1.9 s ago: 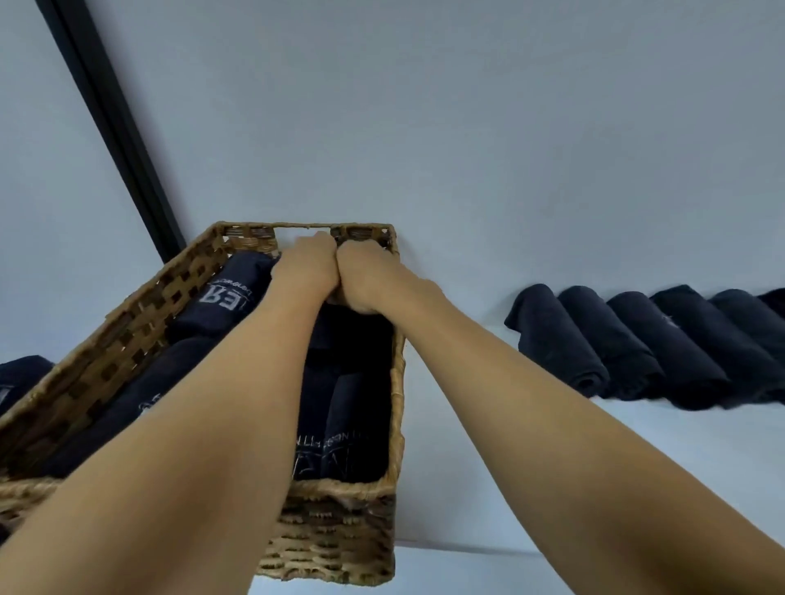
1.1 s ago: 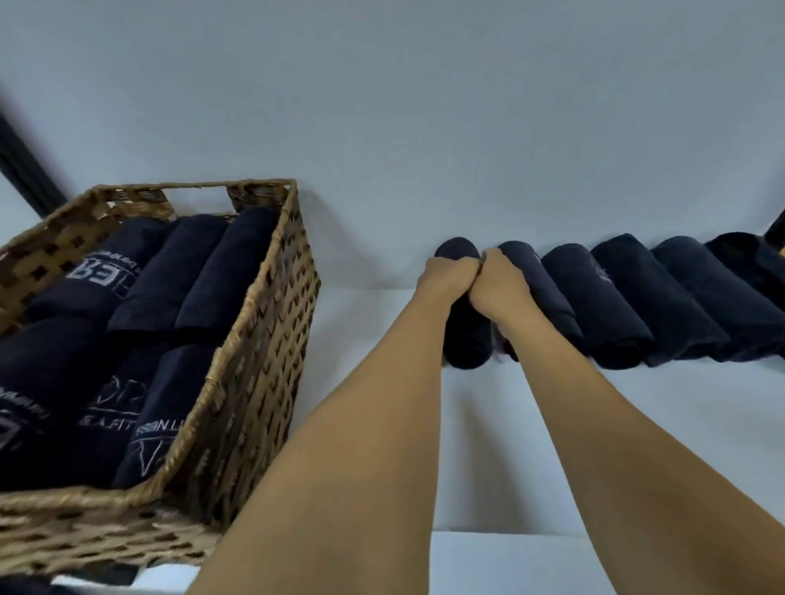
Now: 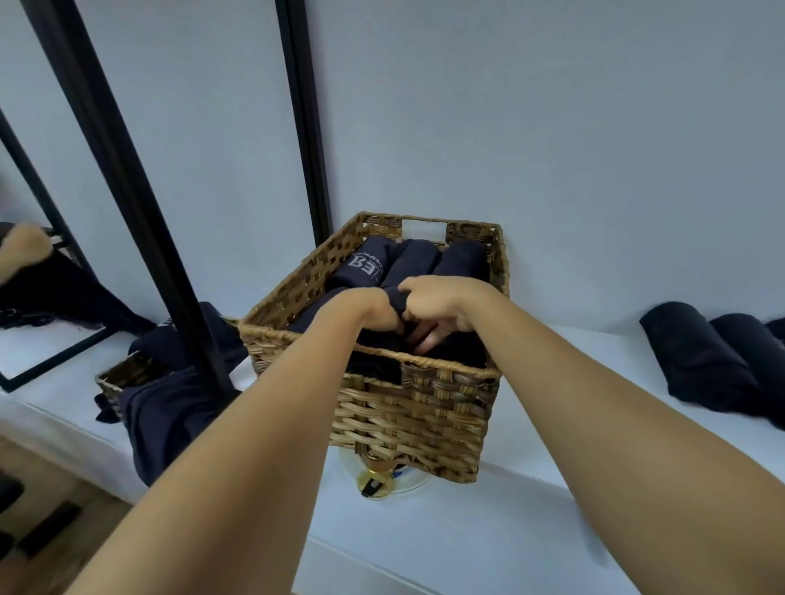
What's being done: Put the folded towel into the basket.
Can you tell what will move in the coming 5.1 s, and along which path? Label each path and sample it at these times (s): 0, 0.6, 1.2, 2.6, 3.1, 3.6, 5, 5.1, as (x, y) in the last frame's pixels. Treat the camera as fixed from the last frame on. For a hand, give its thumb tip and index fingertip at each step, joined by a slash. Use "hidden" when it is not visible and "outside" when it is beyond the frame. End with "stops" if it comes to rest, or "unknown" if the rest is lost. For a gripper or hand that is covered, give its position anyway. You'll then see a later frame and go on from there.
rolled navy towel: (699, 356) (699, 356) (699, 356) (434, 316) (430, 341) (443, 343) (449, 316) (449, 314)
rolled navy towel: (757, 352) (757, 352) (757, 352) (757, 352) (757, 352) (757, 352) (556, 220) (505, 216)
left hand: (404, 327)/(383, 312) (381, 363)/(365, 308) (646, 298)/(643, 298) (468, 318)/(441, 316) (452, 347)/(429, 325) (445, 342)/(427, 319) (585, 189)/(578, 199) (523, 186)/(520, 192)
right hand: (409, 318)/(400, 314) (407, 337)/(394, 334) (666, 277)/(662, 254) (453, 299)/(452, 302) (420, 305)/(436, 317) (438, 291)/(435, 290) (570, 189)/(559, 196) (518, 186)/(504, 197)

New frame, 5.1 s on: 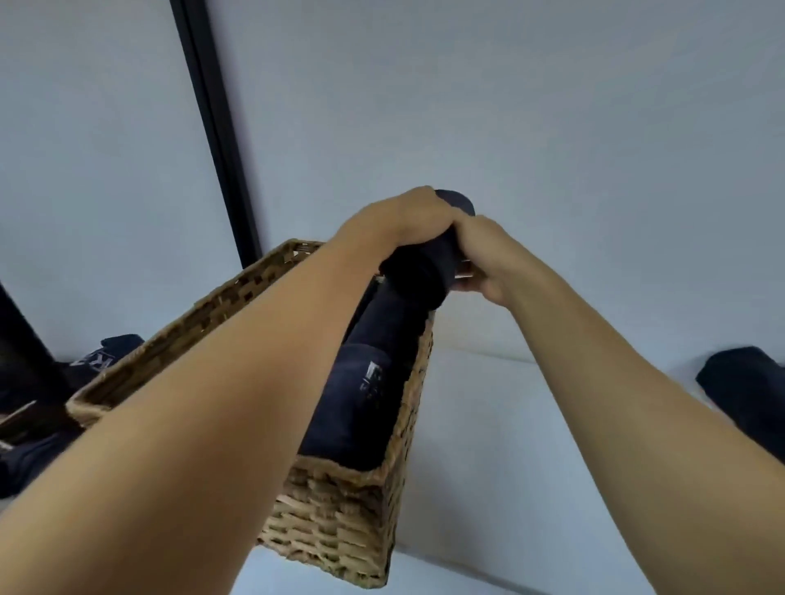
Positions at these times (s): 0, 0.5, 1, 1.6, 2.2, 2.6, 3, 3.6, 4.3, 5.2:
rolled navy towel: (429, 252) (403, 285) (409, 273) stops
rolled navy towel: (751, 390) (751, 390) (751, 390) (778, 410) (511, 239) (340, 260) (350, 277) (340, 283) stops
rolled navy towel: outside outside outside outside outside outside outside outside outside (210, 413)
left hand: (445, 219)/(446, 224) (391, 280)/(400, 279) (499, 238)/(498, 236) outside/(773, 401) (538, 211)/(519, 221) (370, 237)/(349, 242) (368, 265)/(363, 273) (560, 237)/(552, 251) outside (395, 251)/(397, 259)
right hand: (440, 219)/(429, 229) (413, 274)/(415, 266) (514, 259)/(506, 243) outside (513, 230)/(501, 238) (359, 253)/(363, 238) (366, 276)/(368, 257) (553, 265)/(539, 242) outside (412, 258)/(430, 249)

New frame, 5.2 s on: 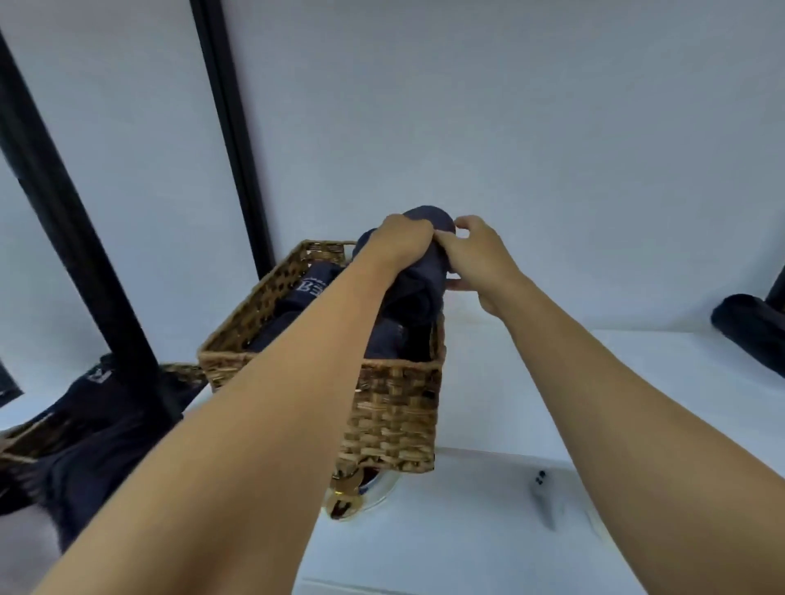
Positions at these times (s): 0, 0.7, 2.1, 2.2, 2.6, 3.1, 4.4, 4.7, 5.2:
rolled navy towel: (417, 267) (411, 327) hidden hidden hidden hidden (406, 332) stops
rolled navy towel: (752, 330) (752, 330) (777, 338) (774, 343) (728, 345) (496, 247) (351, 321) (345, 321) (352, 328)
left hand: (423, 228)/(419, 237) (422, 312)/(405, 300) (774, 326)/(756, 336) (776, 325)/(746, 332) (728, 306)/(711, 329) (495, 198)/(480, 223) (350, 297)/(350, 297) (345, 300)/(344, 292) (353, 294)/(338, 296)
right hand: (437, 232)/(445, 226) (433, 322)/(434, 307) (782, 327)/outside outside (728, 312)/(728, 326) (504, 216)/(500, 224) (328, 264)/(348, 270) (353, 275)/(351, 281) (348, 285)/(344, 284)

